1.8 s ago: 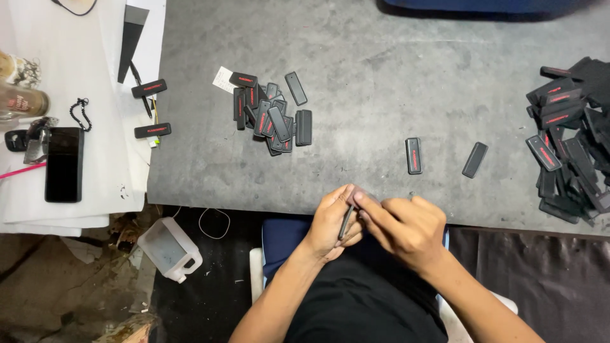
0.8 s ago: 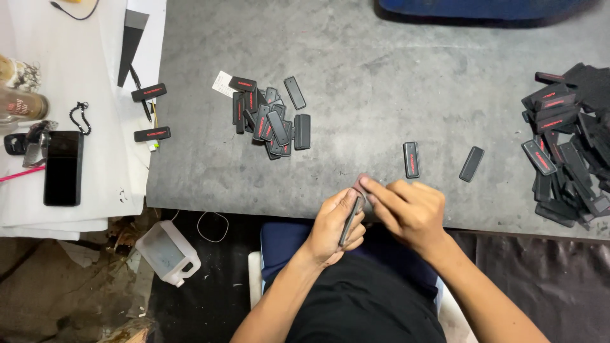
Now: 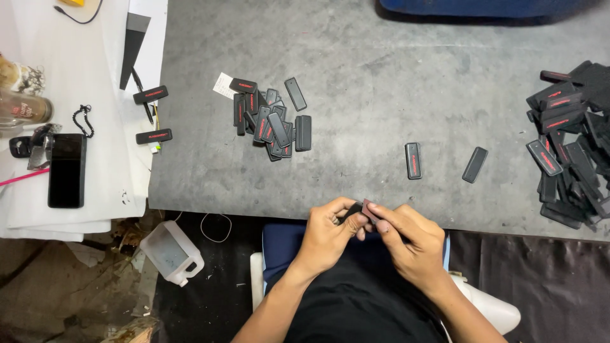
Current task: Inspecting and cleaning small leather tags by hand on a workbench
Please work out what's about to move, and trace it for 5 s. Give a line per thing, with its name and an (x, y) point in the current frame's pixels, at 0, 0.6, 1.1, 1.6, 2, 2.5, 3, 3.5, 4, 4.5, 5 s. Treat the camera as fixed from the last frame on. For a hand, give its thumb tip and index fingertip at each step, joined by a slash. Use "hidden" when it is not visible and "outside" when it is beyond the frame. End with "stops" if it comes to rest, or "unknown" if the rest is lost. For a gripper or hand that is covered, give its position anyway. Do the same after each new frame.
black leather tag: (351, 212) (357, 213) (352, 209) (351, 205) (358, 211) (333, 204) (340, 217) (345, 227) (347, 232) (342, 222) (336, 211)
brown sandpaper strip: (370, 212) (368, 211) (365, 212) (362, 207) (362, 206) (358, 220) (351, 211) (355, 193) (368, 191) (383, 214) (336, 243)
left hand: (367, 215)/(368, 214) (360, 212)/(365, 219) (352, 209)/(355, 213) (351, 204)/(358, 212) (363, 216)/(367, 224) (331, 194)/(342, 208) (338, 202)/(348, 220) (344, 209)/(350, 229) (348, 217)/(352, 230) (355, 226)/(350, 216) (327, 188)/(342, 203)
right hand: (382, 222)/(373, 206) (380, 220)/(372, 204) (378, 223)/(369, 206) (375, 219)/(368, 205) (377, 216)/(369, 200) (370, 228)/(362, 215) (362, 224)/(355, 210) (367, 200)/(357, 187) (378, 201)/(368, 185) (366, 220)/(371, 187) (346, 252)/(335, 234)

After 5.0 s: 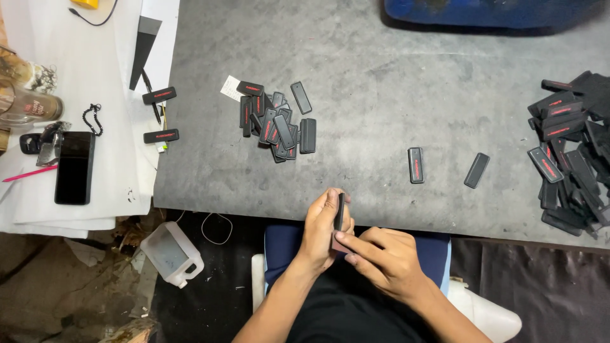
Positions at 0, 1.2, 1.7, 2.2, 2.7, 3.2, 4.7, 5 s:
black leather tag: (340, 212) (341, 228) (342, 220) (342, 236) (342, 230) (343, 223) (343, 233) (340, 209)
brown sandpaper strip: (341, 243) (341, 229) (330, 242) (348, 209) (341, 230) (334, 248) (386, 183) (387, 196)
left hand: (332, 190)/(347, 204) (346, 198)/(349, 216) (343, 196)/(348, 218) (350, 200)/(351, 218) (346, 198)/(352, 217) (343, 197)/(349, 220) (343, 197)/(352, 219) (339, 195)/(345, 197)
right hand: (350, 253)/(340, 234) (349, 238)/(341, 223) (340, 254)/(330, 237) (360, 218)/(354, 203) (352, 237)/(342, 224) (339, 259)/(331, 244) (393, 192)/(385, 180) (394, 204)/(385, 190)

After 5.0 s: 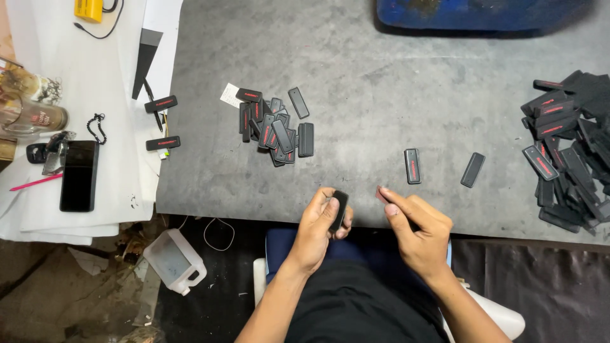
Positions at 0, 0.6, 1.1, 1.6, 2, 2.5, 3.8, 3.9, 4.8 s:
black leather tag: (337, 211) (353, 217) (351, 212) (349, 211) (354, 222) (344, 219) (338, 213) (334, 215) (339, 221)
brown sandpaper strip: (382, 196) (364, 212) (363, 213) (360, 213) (363, 210) (359, 207) (358, 235) (368, 224) (387, 183)
left hand: (336, 197)/(342, 199) (357, 219)/(363, 221) (350, 211)/(354, 218) (347, 210)/(352, 215) (362, 223)/(366, 228) (343, 209)/(351, 219) (329, 194)/(343, 202) (324, 192)/(340, 202) (331, 199)/(345, 211)
right hand: (389, 204)/(380, 191) (371, 224)/(366, 207) (370, 223)/(365, 206) (369, 222)/(363, 206) (371, 220)/(365, 204) (366, 220)/(363, 205) (349, 239)/(349, 219) (363, 232)/(361, 211) (393, 195)/(384, 177)

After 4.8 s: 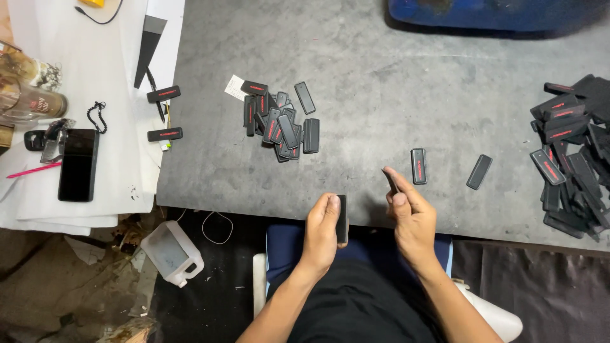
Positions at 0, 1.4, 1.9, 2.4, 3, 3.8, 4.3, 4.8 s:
black leather tag: (341, 219) (361, 206) (353, 228) (348, 221) (300, 141) stops
brown sandpaper strip: (392, 183) (374, 198) (373, 210) (378, 208) (417, 185) (433, 191) (392, 197) (369, 197)
black leather tag: (418, 166) (418, 166) (418, 166) (418, 166) (418, 166) (411, 169) (356, 201) (356, 222)
left hand: (335, 197)/(348, 209) (372, 229)/(362, 216) (343, 218)/(348, 216) (326, 198)/(347, 208) (287, 128)/(271, 115) (368, 178)/(376, 178) (353, 179)/(363, 193) (359, 193)/(369, 207)
right hand: (398, 195)/(389, 176) (366, 212)/(360, 187) (359, 226)/(361, 186) (358, 220)/(367, 184) (408, 187)/(406, 172) (409, 189)/(418, 177) (399, 207)/(390, 182) (378, 210)/(370, 193)

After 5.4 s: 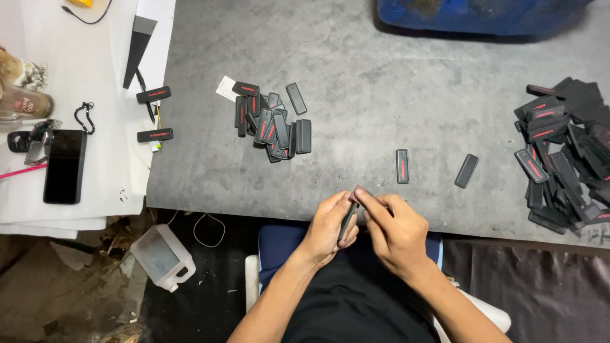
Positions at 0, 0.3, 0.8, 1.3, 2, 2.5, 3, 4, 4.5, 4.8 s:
brown sandpaper strip: (356, 195) (367, 202) (362, 209) (359, 217) (353, 230) (368, 203) (377, 179) (359, 206) stops
left hand: (351, 194)/(354, 210) (349, 191)/(353, 211) (348, 191)/(347, 211) (348, 192)/(356, 209) (351, 195)/(356, 213) (351, 195)/(355, 214) (343, 190)/(354, 200) (354, 210)/(358, 210) (357, 211)/(361, 213) (360, 214)/(364, 215)
right hand: (371, 209)/(361, 193) (370, 209)/(358, 196) (364, 218)/(352, 203) (358, 231)/(348, 214) (361, 244)/(341, 227) (368, 220)/(357, 199) (388, 192)/(374, 174) (371, 221)/(362, 200) (377, 227)/(367, 207) (375, 227)/(365, 208)

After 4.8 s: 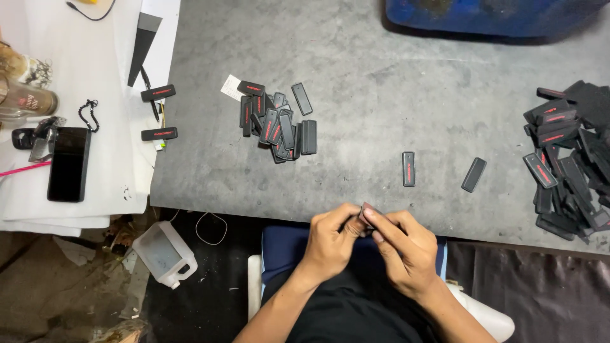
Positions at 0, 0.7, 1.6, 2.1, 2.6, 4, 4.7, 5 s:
brown sandpaper strip: (367, 213) (352, 230) (370, 188) (346, 203) (367, 198) (345, 220) (359, 206) (360, 209)
black leather tag: (356, 218) (341, 218) (341, 232) (342, 235) (352, 239) (341, 236) (348, 236) (351, 239)
left hand: (365, 219)/(368, 220) (337, 205)/(340, 225) (342, 209)/(352, 227) (342, 210)/(352, 227) (352, 218)/(352, 236) (343, 198)/(346, 220) (346, 202)/(357, 218) (350, 206)/(358, 223)
right hand: (380, 232)/(370, 212) (363, 249)/(346, 233) (381, 203)/(368, 182) (359, 211)/(346, 193) (360, 206)/(355, 180) (357, 229)/(349, 216) (369, 215)/(362, 199) (372, 219)/(364, 203)

